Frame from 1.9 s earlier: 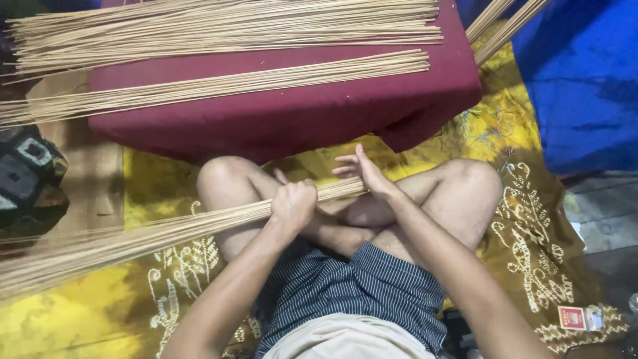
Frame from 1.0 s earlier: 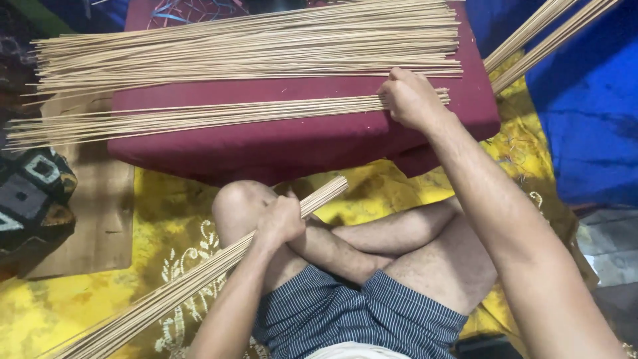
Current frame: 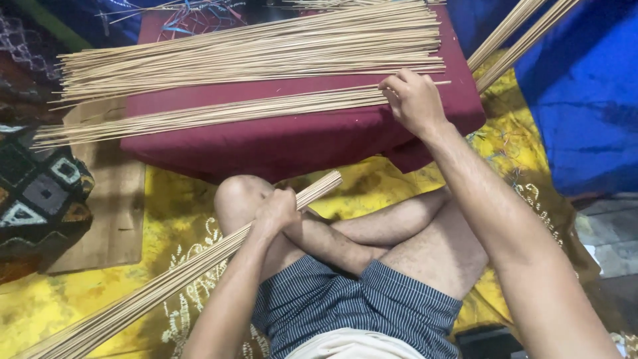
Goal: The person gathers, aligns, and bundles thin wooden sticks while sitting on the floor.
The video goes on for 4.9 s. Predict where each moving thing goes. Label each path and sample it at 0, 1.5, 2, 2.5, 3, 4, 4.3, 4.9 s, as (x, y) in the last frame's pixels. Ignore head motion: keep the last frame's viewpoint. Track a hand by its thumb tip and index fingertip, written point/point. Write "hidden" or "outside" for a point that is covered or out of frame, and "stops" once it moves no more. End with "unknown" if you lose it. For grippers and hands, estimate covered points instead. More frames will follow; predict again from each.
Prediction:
bundle of thin wooden sticks: (177, 277) (192, 278) (207, 287) (211, 283) (213, 283) (210, 285) (208, 287) (183, 267)
single thin wooden stick: (249, 107) (177, 264) (215, 290) hidden hidden hidden hidden hidden
left hand: (295, 215)/(286, 202) (309, 222)/(302, 218) (337, 227)/(314, 218) (341, 231)/(317, 213) (339, 234)/(316, 214) (338, 230)/(318, 217) (331, 229)/(316, 220) (313, 244)/(308, 235)
right hand: (387, 94)/(385, 90) (357, 216)/(354, 210) (366, 193)/(375, 184) (363, 194)/(372, 186) (365, 192)/(373, 185) (363, 195)/(372, 184) (368, 193)/(375, 184) (412, 153)/(377, 160)

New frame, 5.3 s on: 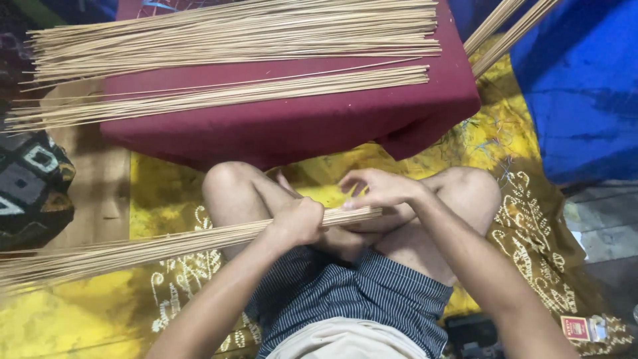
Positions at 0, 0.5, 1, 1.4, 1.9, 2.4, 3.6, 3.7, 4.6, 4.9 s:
bundle of thin wooden sticks: (179, 244) (173, 233) (182, 241) (183, 226) (187, 236) (186, 233) (184, 233) (178, 230) (178, 237) (175, 223)
left hand: (317, 232)/(311, 222) (314, 206)/(312, 197) (318, 219)/(315, 211) (319, 202)/(317, 200) (323, 213)/(318, 208) (318, 213)/(314, 199) (319, 217)/(312, 212) (312, 216)/(307, 214) (315, 224)/(308, 218) (312, 211)/(313, 202)
right hand: (349, 208)/(342, 187) (340, 216)/(361, 199) (353, 208)/(350, 186) (353, 208)/(360, 198) (361, 200)/(359, 187) (360, 197)/(359, 188) (380, 146)/(343, 159) (395, 139)/(354, 152) (348, 235)/(348, 209) (351, 224)/(359, 216)

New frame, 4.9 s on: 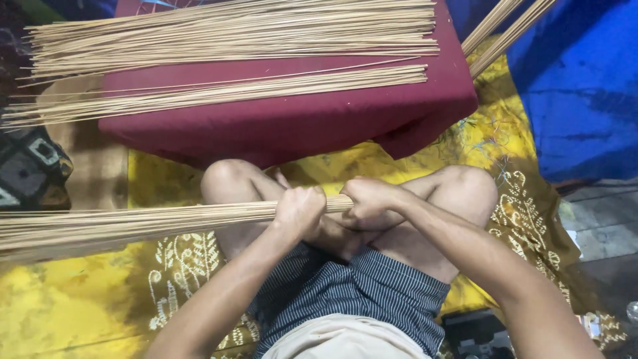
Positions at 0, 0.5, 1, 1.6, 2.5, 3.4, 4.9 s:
bundle of thin wooden sticks: (174, 220) (184, 216) (185, 229) (192, 253) (183, 248) (179, 255) (188, 259)
single thin wooden stick: (220, 83) (220, 83) (220, 83) (220, 83) (220, 83) (220, 86) (162, 196)
left hand: (311, 208)/(312, 199) (320, 201)/(312, 198) (325, 213)/(310, 193) (331, 220)/(323, 209) (304, 219)/(304, 211) (291, 205)/(278, 171) (304, 214)/(283, 179)
right hand: (350, 221)/(358, 213) (359, 184)/(355, 175) (362, 192)/(361, 183) (366, 203)/(362, 191) (408, 135)/(370, 140) (391, 65)/(385, 62) (358, 178)/(351, 175)

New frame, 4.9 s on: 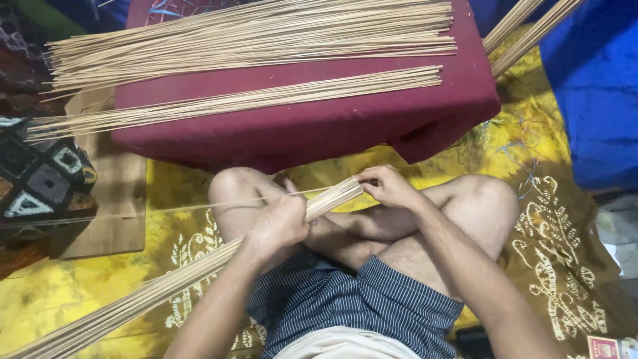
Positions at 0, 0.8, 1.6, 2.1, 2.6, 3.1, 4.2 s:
bundle of thin wooden sticks: (189, 273) (217, 271) (221, 271) (219, 272) (215, 275) (189, 321) (188, 333)
left hand: (306, 227)/(285, 190) (335, 205)/(315, 198) (339, 208)/(315, 198) (337, 212)/(314, 200) (335, 212)/(315, 210) (324, 275)/(309, 261) (318, 286)/(320, 284)
right hand: (363, 187)/(355, 185) (350, 182)/(361, 168) (355, 178)/(367, 166) (355, 178)/(369, 168) (381, 169)/(376, 171) (408, 163)/(361, 164) (366, 291)/(372, 275)

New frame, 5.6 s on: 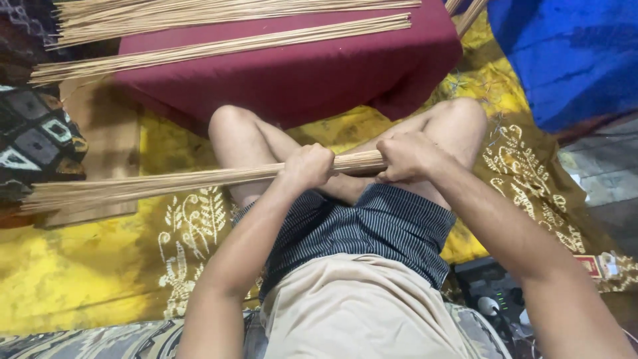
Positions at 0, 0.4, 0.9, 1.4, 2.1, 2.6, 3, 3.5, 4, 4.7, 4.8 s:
bundle of thin wooden sticks: (214, 177) (235, 171) (234, 151) (249, 169) (203, 188) (198, 214) (209, 207) (214, 209) (197, 194) (213, 218) (212, 216)
left hand: (330, 173)/(323, 166) (325, 170)/(315, 157) (317, 154)/(311, 145) (316, 165)/(313, 160) (291, 173)/(282, 168) (305, 171)/(296, 165) (287, 178)/(284, 169) (273, 173)/(274, 171) (266, 169)/(270, 168) (269, 186)/(270, 182) (268, 187)/(270, 181)
right hand: (382, 178)/(390, 160) (366, 153)/(368, 146) (366, 160)/(376, 151) (377, 146)/(374, 131) (356, 149)/(362, 142) (328, 151)/(306, 111) (328, 147)/(327, 145) (323, 161)/(321, 156) (318, 159)/(319, 154) (314, 164)/(316, 157) (312, 162)/(315, 156)

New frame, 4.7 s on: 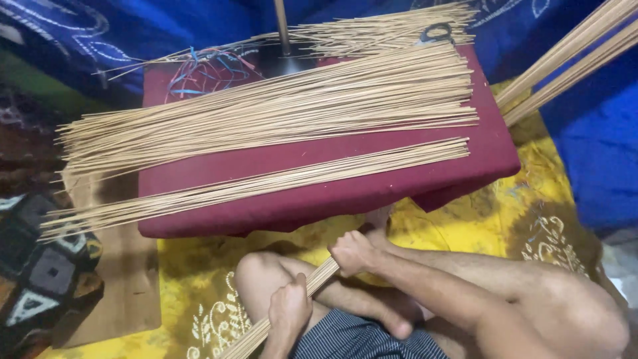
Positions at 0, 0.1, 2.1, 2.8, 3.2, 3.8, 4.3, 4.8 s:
bundle of thin wooden sticks: (244, 345) (242, 343) (186, 336) outside outside outside stops
left hand: (298, 295)/(299, 288) (298, 296)/(298, 287) (309, 285)/(299, 274) (330, 295)/(324, 279) (327, 306)/(320, 292) (296, 288)/(287, 277) (296, 286)/(287, 275) (296, 284)/(287, 272)
right hand: (345, 265)/(346, 256) (343, 264)/(346, 257) (352, 262)/(353, 254) (399, 194)/(366, 197) (353, 234)/(335, 251) (400, 152)/(396, 148) (403, 149)/(402, 148) (407, 151)/(404, 147)

